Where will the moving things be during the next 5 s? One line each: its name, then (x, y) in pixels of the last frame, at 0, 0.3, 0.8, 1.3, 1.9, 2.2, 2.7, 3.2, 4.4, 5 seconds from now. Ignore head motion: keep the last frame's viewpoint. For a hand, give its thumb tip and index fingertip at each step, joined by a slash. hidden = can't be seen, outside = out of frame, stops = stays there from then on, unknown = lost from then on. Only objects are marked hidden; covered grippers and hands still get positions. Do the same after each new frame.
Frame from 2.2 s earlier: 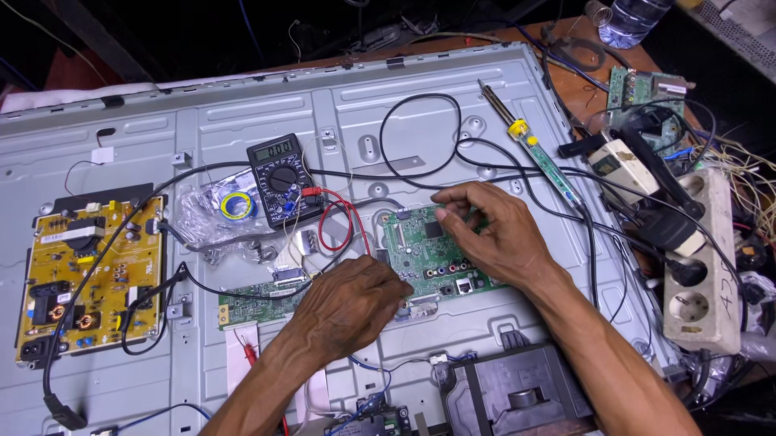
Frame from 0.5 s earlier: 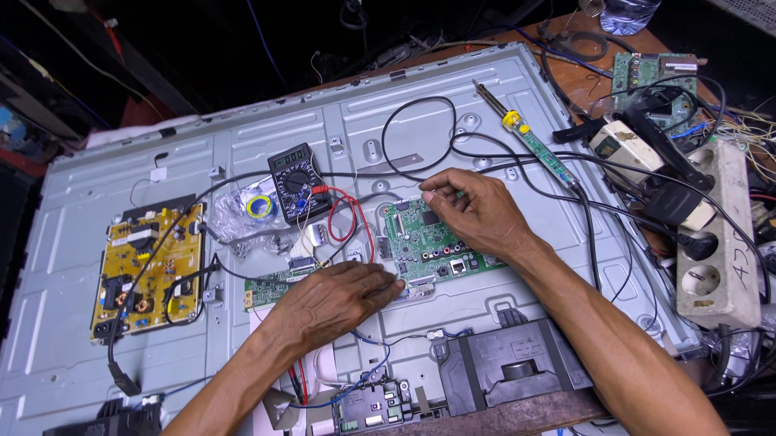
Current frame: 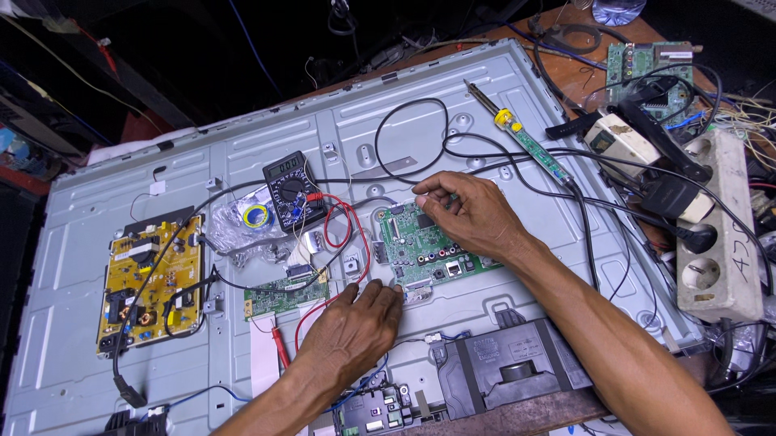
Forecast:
left hand: (385, 313)/(396, 290) (395, 287)/(382, 295) (391, 285)/(385, 291) (386, 289)/(387, 293) (384, 286)/(381, 288) (389, 286)/(380, 290) (390, 281)/(382, 288) (389, 280)/(386, 289) (391, 283)/(398, 280) (383, 286)/(379, 296)
right hand: (421, 201)/(416, 194) (423, 204)/(416, 192) (417, 207)/(409, 195) (414, 210)/(408, 198) (413, 210)/(408, 199) (412, 210)/(408, 198) (412, 210)/(407, 198) (410, 211)/(406, 200) (404, 220)/(397, 209) (410, 221)/(403, 211)

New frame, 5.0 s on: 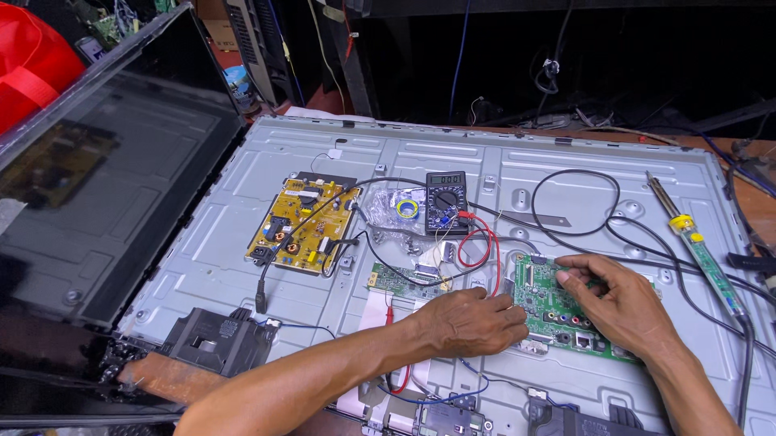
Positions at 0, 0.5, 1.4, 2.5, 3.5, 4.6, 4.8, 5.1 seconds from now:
left hand: (515, 322)/(507, 329) (515, 324)/(517, 331) (505, 325)/(505, 326) (524, 331)/(512, 329) (513, 333)/(515, 333) (506, 369)/(525, 343) (505, 373)/(525, 342) (504, 377)/(525, 342)
right hand: (563, 278)/(555, 266) (562, 278)/(555, 266) (560, 299)/(547, 283) (566, 293)/(554, 282) (580, 280)/(573, 266) (574, 284)/(568, 268) stops

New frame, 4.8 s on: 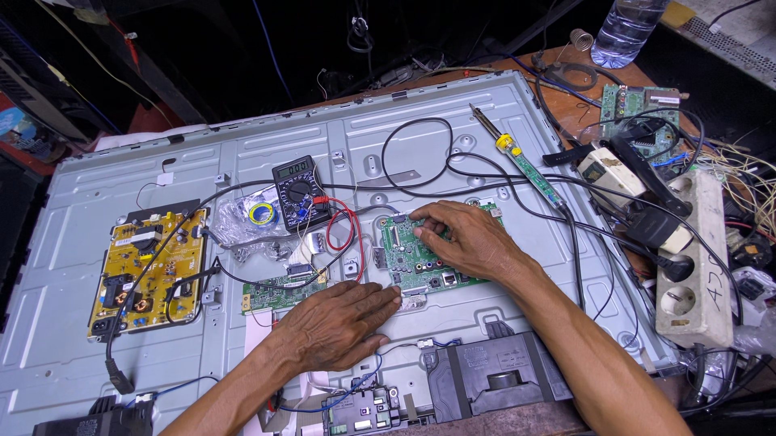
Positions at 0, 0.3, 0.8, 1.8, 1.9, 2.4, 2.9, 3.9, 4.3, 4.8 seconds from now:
left hand: (385, 339)/(397, 302) (387, 342)/(398, 302) (385, 346)/(396, 307) (383, 346)/(398, 304) (382, 347)/(396, 304) (386, 353)/(399, 300) stops

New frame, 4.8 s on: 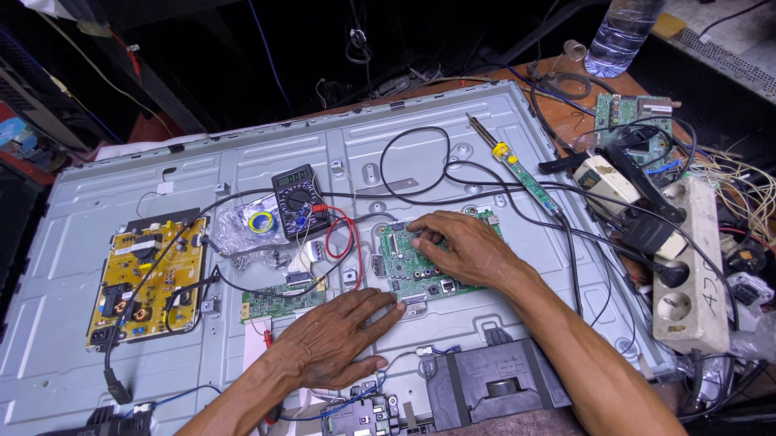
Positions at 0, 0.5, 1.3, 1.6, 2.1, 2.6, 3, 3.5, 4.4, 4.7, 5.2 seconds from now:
left hand: (386, 362)/(400, 308) (385, 362)/(401, 307) (384, 361)/(395, 312) (387, 360)/(398, 309) (389, 358)/(399, 308) (387, 302)/(396, 295) (387, 305)/(393, 304) (392, 304)/(390, 306) (401, 301)/(387, 300) stops

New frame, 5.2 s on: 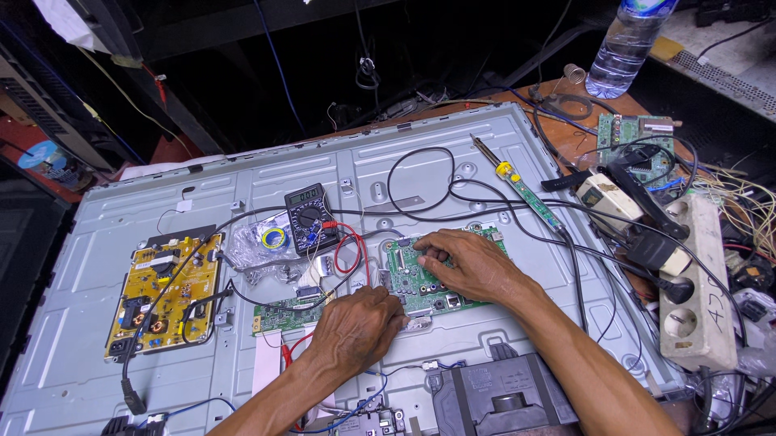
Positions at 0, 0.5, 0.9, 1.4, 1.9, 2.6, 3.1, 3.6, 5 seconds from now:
left hand: (401, 318)/(392, 316) (403, 316)/(392, 315) (393, 315)/(385, 325) (395, 323)/(394, 317) (392, 318)/(396, 316) (404, 316)/(389, 317) (403, 319)/(389, 317) (407, 320)/(387, 318) (386, 307)/(378, 310)

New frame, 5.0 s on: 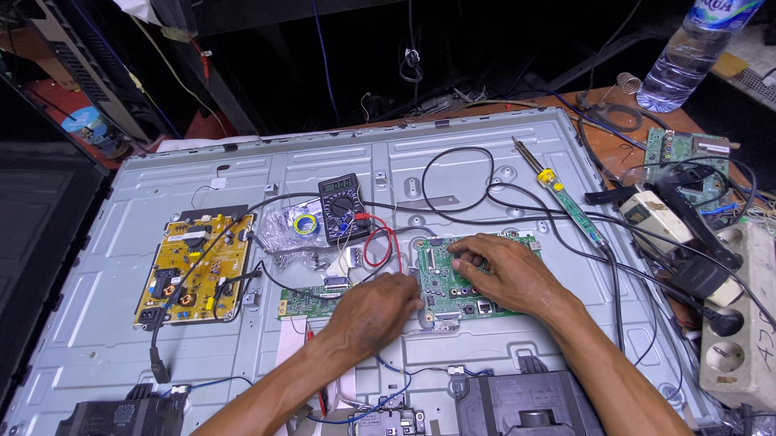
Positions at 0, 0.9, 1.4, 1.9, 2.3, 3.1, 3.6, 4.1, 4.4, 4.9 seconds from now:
left hand: (416, 305)/(407, 307) (384, 272)/(382, 267) (472, 323)/(432, 236) (470, 328)/(432, 235) (473, 330)/(434, 234) (513, 228)/(511, 229) (505, 230)/(511, 227) (506, 236)/(512, 225) (517, 227)/(514, 225) (515, 227)/(509, 226)
right hand: (459, 262)/(451, 249) (508, 224)/(508, 213) (559, 228)/(550, 224) (522, 231)/(516, 221) (523, 228)/(511, 216) (543, 243)/(531, 235) (540, 238)/(530, 233) (537, 242)/(529, 235) (538, 241)/(531, 233) (538, 242)/(531, 228)

